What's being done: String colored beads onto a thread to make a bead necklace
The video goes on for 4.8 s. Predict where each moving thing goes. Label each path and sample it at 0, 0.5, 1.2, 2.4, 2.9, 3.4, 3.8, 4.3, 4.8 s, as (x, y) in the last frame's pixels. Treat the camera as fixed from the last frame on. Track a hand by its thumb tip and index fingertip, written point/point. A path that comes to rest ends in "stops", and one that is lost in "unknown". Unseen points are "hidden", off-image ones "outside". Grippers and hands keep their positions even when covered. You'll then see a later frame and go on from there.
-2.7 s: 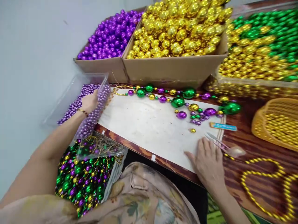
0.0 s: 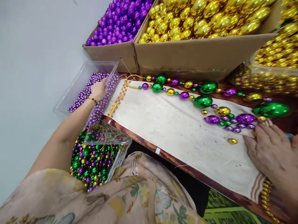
thin white thread: hidden hidden hidden hidden hidden hidden hidden (174, 142) (196, 134)
left hand: (104, 88)/(107, 80) (132, 108)/(135, 101) (180, 118)/(179, 109) (209, 143)/(216, 133) (216, 150)/(223, 135) (229, 139)/(239, 130) (197, 135)/(201, 137) (181, 141)/(180, 137) (195, 141)/(193, 137)
right hand: (249, 137)/(257, 123) (242, 139)/(250, 129) (230, 146)/(241, 135) (271, 142)/(261, 137) (268, 133)/(254, 132) (288, 152)/(261, 123) (219, 139)/(216, 133) (183, 166)/(179, 166) (199, 159)/(198, 161)

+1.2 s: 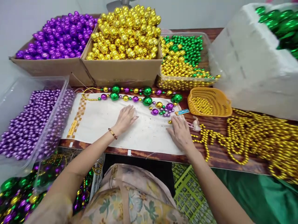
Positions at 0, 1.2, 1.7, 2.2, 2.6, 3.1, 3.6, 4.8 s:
thin white thread: hidden hidden hidden hidden hidden (137, 138) (147, 125) (182, 142)
left hand: (136, 117)/(134, 110) (158, 129)/(159, 121) (163, 132)/(163, 121) (163, 122)/(166, 114) (148, 126)/(150, 126) (139, 135)/(139, 132) (147, 131)/(146, 129) (178, 145)/(171, 147)
right hand: (168, 127)/(170, 118) (181, 117)/(178, 115) (178, 112)/(174, 114) (185, 119)/(173, 107) (159, 124)/(157, 120) (148, 155)/(147, 157) (155, 143)/(155, 145) (192, 137)/(188, 137)

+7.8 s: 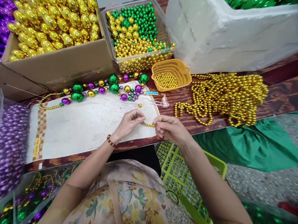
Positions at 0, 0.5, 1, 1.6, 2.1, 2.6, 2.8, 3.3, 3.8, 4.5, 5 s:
long strand of small gold beads: (153, 126) (167, 125) (145, 126) (145, 126) (144, 128) (160, 126) (160, 125) (163, 124) (154, 132) (191, 58) (103, 118)
thin white thread: (148, 120) (142, 115) (143, 115) (144, 115) (148, 117) (131, 117) (130, 117) (132, 131) (136, 133) (56, 121) hidden
left hand: (147, 118)/(145, 119) (145, 119)/(146, 121) (141, 117)/(142, 120) (143, 116)/(143, 120) (144, 119)/(142, 125) (128, 105)/(128, 110) (133, 114)/(133, 117) (136, 137)/(128, 139) (139, 134)/(129, 137) (64, 126)/(59, 135) outside
right hand: (154, 123)/(151, 124) (147, 121)/(140, 114) (145, 116)/(140, 118) (150, 109)/(150, 113) (153, 106)/(155, 111) (131, 121)/(128, 123) (131, 123)/(129, 125) (129, 132)/(132, 131) (169, 131)/(168, 131) outside unknown

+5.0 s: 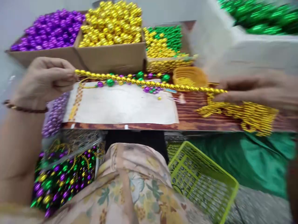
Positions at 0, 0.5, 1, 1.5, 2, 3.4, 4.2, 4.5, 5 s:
long strand of small gold beads: (149, 83) (114, 121) (107, 128) (107, 129) (106, 130) (101, 129) (103, 129) stops
thin white thread: hidden hidden hidden hidden (93, 95) (98, 104) (96, 98) (95, 95) (95, 94)
left hand: (70, 76)/(74, 76) (73, 117)/(74, 120) (73, 126)/(75, 127) (72, 128)/(75, 130) (72, 128)/(74, 130) (72, 130)/(72, 130) (73, 129)/(72, 130) stops

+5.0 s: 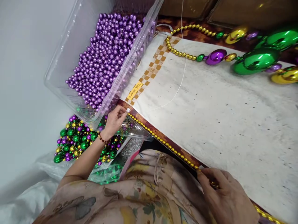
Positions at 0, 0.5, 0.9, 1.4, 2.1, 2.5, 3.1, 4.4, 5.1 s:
long strand of small gold beads: (162, 141) (216, 148) (233, 150) (238, 152) (242, 155) (253, 161) (256, 163) (295, 189) outside
thin white thread: (183, 75) (189, 82) (199, 81) (199, 80) (202, 80) (193, 87) (211, 90) (215, 94) (215, 94)
left hand: (127, 113)/(125, 113) (150, 108)/(149, 109) (159, 110)/(166, 106) (171, 116)/(173, 111) (174, 115)/(173, 114) (160, 105)/(162, 102) (188, 125)/(189, 124) (201, 128)/(204, 126) (222, 141)/(223, 141)

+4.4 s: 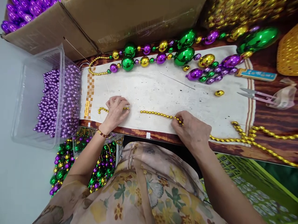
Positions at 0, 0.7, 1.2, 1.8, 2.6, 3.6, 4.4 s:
long strand of small gold beads: (158, 114) (166, 115) (167, 115) (173, 117) (208, 125) outside (271, 149)
left hand: (129, 109)/(130, 107) (143, 110)/(144, 110) (158, 116)/(159, 112) (164, 117)/(165, 114) (166, 113)/(170, 115) (143, 111)/(140, 115) (151, 118)/(149, 121)
right hand: (177, 119)/(177, 117) (177, 119)/(176, 117) (177, 119)/(176, 117) (176, 119)/(176, 118) (193, 123)/(186, 117) (190, 127)/(187, 125) (170, 117)/(167, 107)

